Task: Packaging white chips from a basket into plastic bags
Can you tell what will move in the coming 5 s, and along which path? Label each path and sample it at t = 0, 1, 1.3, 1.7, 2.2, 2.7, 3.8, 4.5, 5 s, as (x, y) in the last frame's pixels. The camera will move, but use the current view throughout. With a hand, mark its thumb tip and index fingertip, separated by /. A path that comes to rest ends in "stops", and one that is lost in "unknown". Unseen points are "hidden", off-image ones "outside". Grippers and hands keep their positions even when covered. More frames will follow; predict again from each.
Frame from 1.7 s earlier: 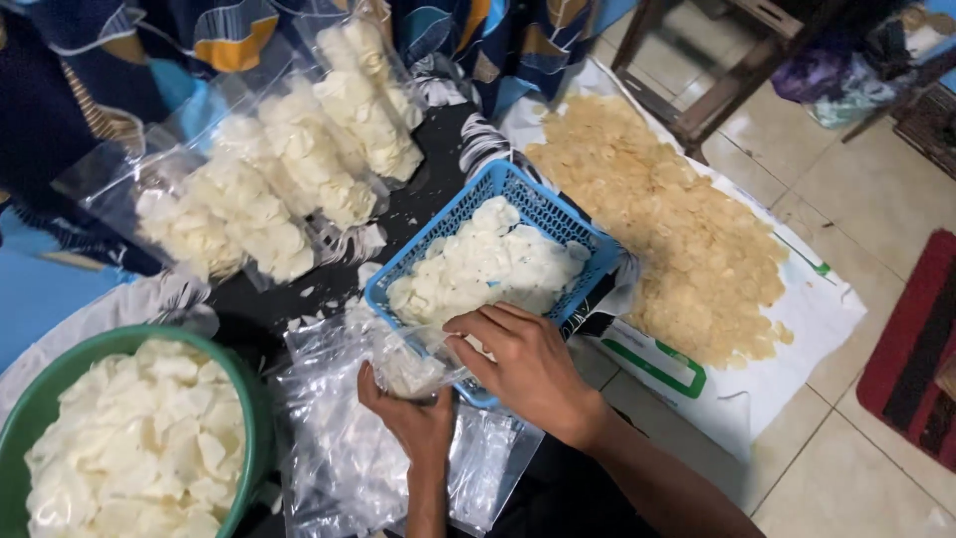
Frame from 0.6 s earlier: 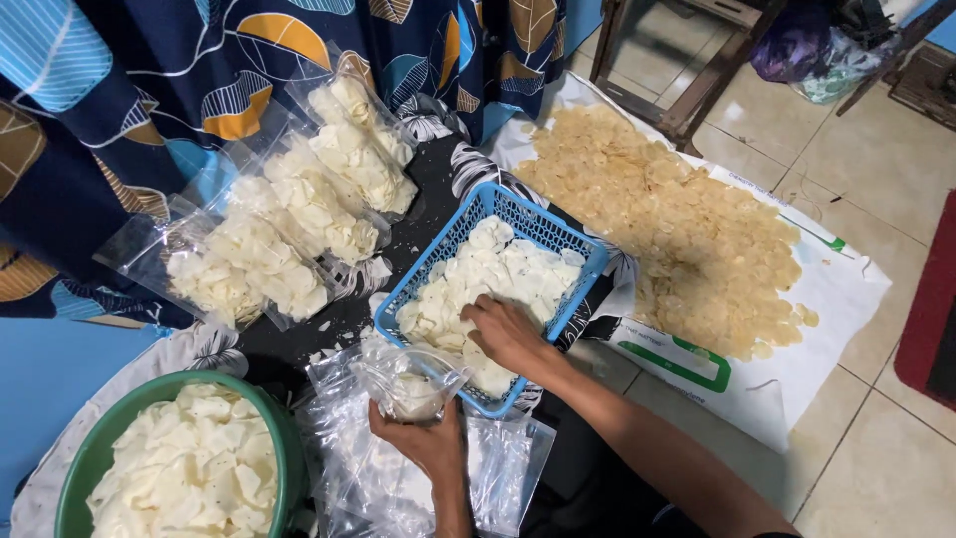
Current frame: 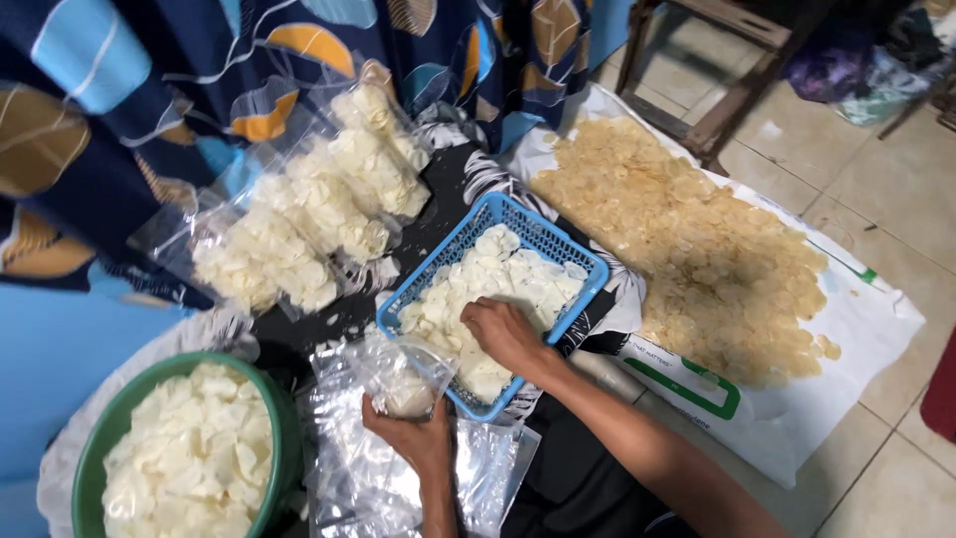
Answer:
white chips: hidden (449, 296) (432, 335) (399, 362) hidden hidden hidden hidden hidden
right hand: (474, 323)/(469, 322) (442, 299)/(442, 285) (417, 350)/(405, 336) (386, 370)/(391, 363) (456, 328)/(443, 304) (459, 313)/(457, 310) (388, 362)/(361, 356) (447, 311)/(436, 306) (459, 301)/(460, 300)

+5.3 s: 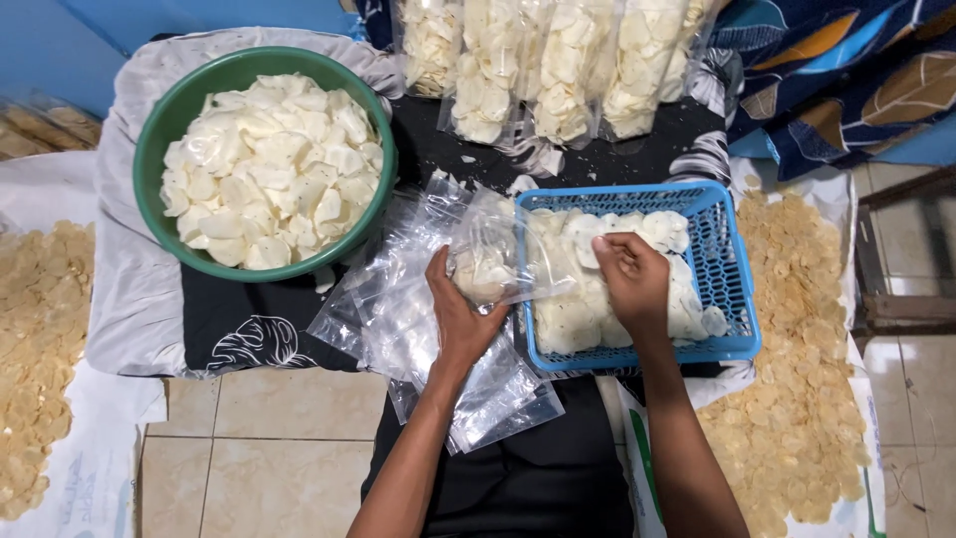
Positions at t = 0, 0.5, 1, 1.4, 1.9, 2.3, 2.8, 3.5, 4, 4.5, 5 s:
clear plastic bag partly filled with chips: (497, 259) (501, 259) (498, 258) (497, 259) (495, 258) (496, 258) (497, 257) (497, 257) (501, 257) (499, 258) (482, 272)
white chips: hidden hidden hidden hidden hidden hidden (625, 261) (607, 252) (616, 279) hidden hidden
right hand: (599, 244)/(596, 246) (580, 244)/(578, 243) (598, 228)/(590, 238) (550, 308)/(575, 247) (594, 242)/(584, 229) (607, 272)/(616, 249) (635, 260)/(613, 248) (597, 247)/(595, 245) (583, 241)/(569, 236) (622, 229)/(598, 221) (555, 285)/(561, 247)

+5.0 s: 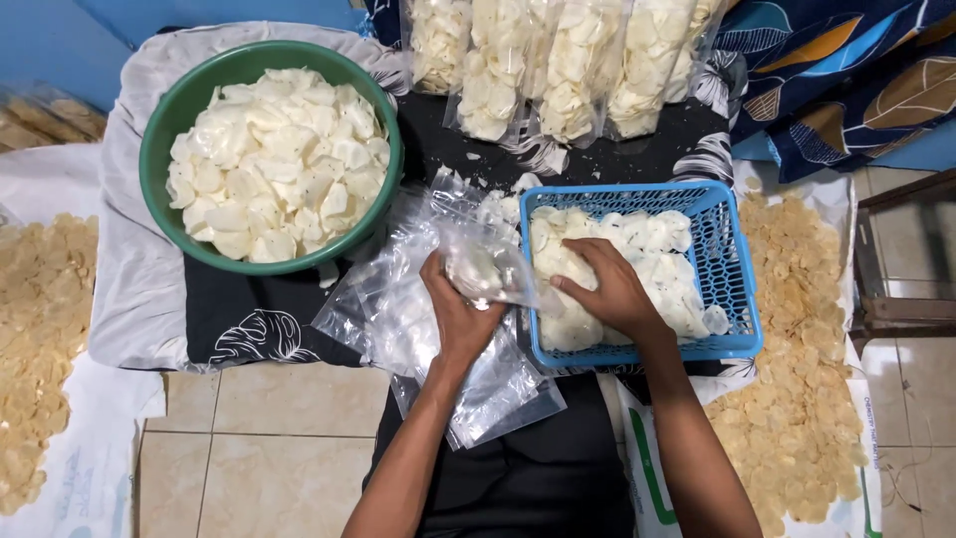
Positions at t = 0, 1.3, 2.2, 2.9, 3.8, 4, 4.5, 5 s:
clear plastic bag partly filled with chips: (485, 266) (484, 259) (482, 254) (504, 258) stops
right hand: (558, 280)/(565, 242) (579, 262)/(591, 229) (595, 257)/(596, 250) (614, 244)/(627, 238) (596, 280)/(596, 267) (603, 267)/(599, 259) (608, 259)/(616, 248) (609, 251)/(606, 242)

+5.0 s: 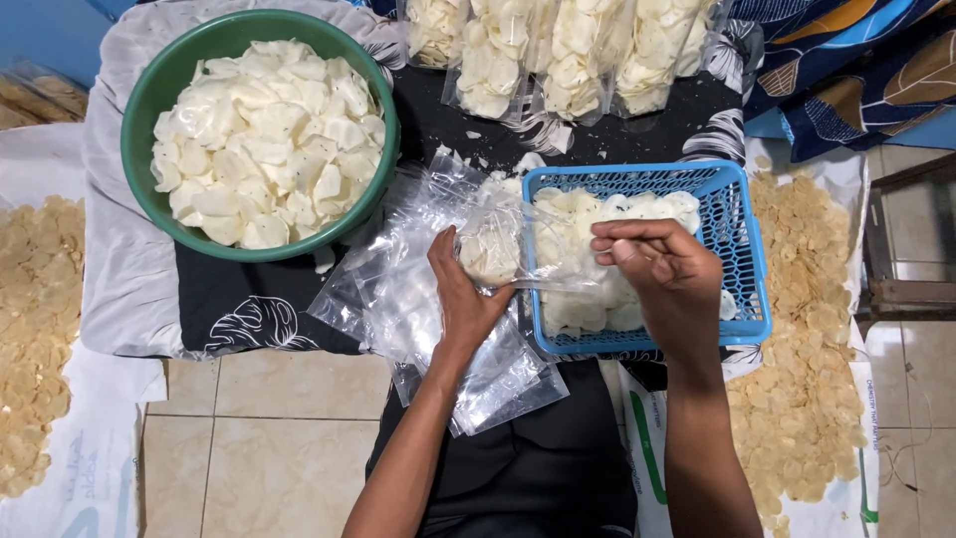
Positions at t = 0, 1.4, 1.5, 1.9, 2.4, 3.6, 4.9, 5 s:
clear plastic bag partly filled with chips: (505, 242) (506, 244) (506, 244) (508, 246) (497, 244) (499, 243) (459, 243) (478, 246)
left hand: (514, 280)/(455, 225) (515, 283)/(455, 225) (515, 282)/(455, 225) (516, 282)/(456, 227) (514, 278)/(450, 229) (513, 280)/(452, 226) (516, 272)/(440, 238) (507, 278)/(443, 235)
right hand: (618, 241)/(615, 231) (581, 248)/(599, 242) (585, 244)/(603, 238) (588, 217)/(582, 212) (578, 269)/(582, 244) (612, 235)/(610, 234) (613, 249)/(608, 232) (601, 272)/(607, 241)

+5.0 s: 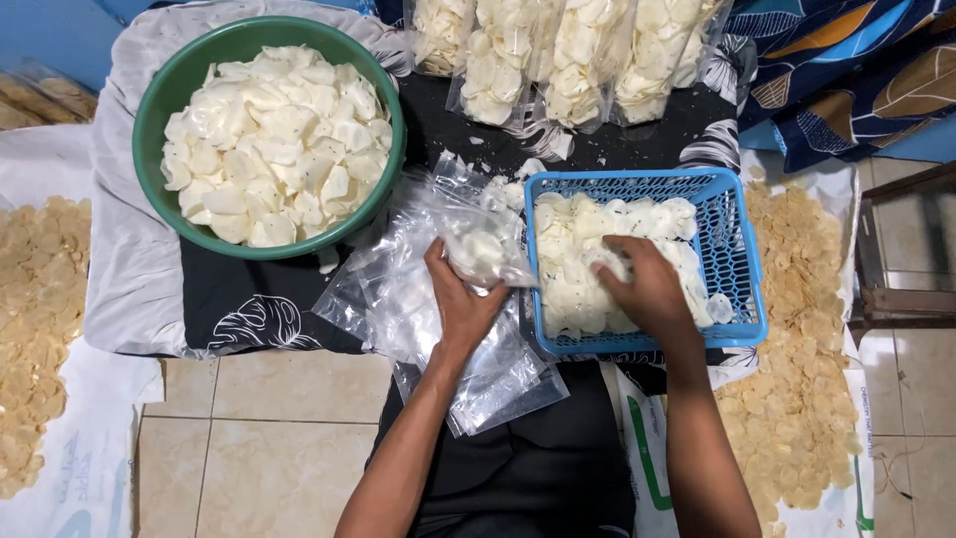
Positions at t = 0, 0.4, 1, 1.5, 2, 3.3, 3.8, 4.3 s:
clear plastic bag partly filled with chips: (481, 248) (500, 245) (499, 243) (503, 244) (504, 241) (511, 246) (479, 240) (490, 251)
left hand: (509, 279)/(446, 237) (518, 285)/(459, 232) (516, 283)/(458, 229) (519, 283)/(460, 228) (519, 281)/(460, 225) (519, 283)/(464, 227) (518, 277)/(457, 239) (515, 281)/(455, 241)
right hand: (601, 273)/(607, 243) (601, 263)/(592, 249) (608, 250)/(625, 223) (633, 240)/(626, 223) (631, 247)/(629, 239) (583, 213)/(575, 206) (644, 217)/(630, 207) (592, 305)/(611, 258)

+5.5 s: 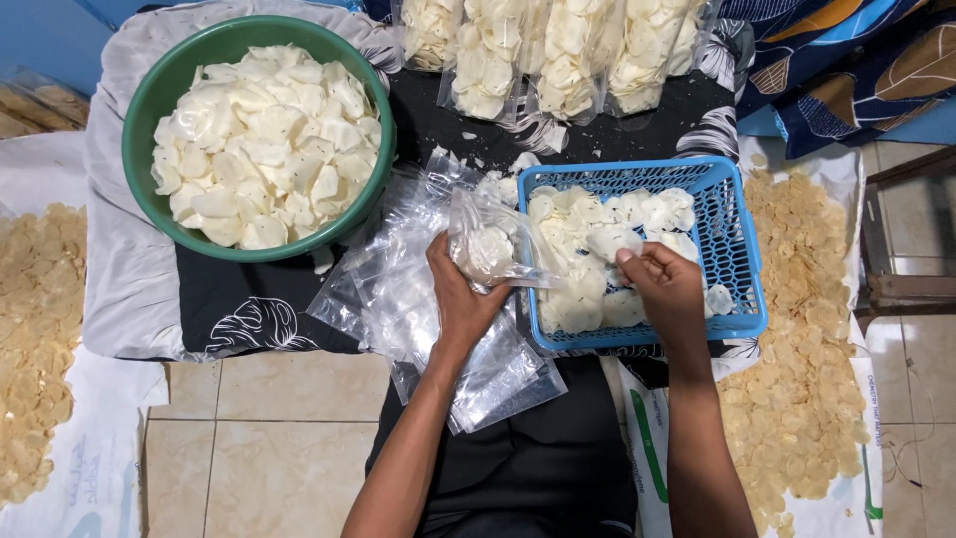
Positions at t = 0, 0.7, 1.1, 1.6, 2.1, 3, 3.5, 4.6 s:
white chips: (614, 244) (569, 239) hidden hidden hidden hidden hidden hidden
white chips: hidden hidden hidden hidden hidden (604, 255) (623, 237) hidden
right hand: (626, 255)/(621, 254) (581, 247)/(564, 245) (571, 259)/(559, 251) (564, 331)/(585, 240) (581, 247)/(595, 222) (600, 261)/(596, 246) (629, 238)/(634, 223) (603, 279)/(639, 241)

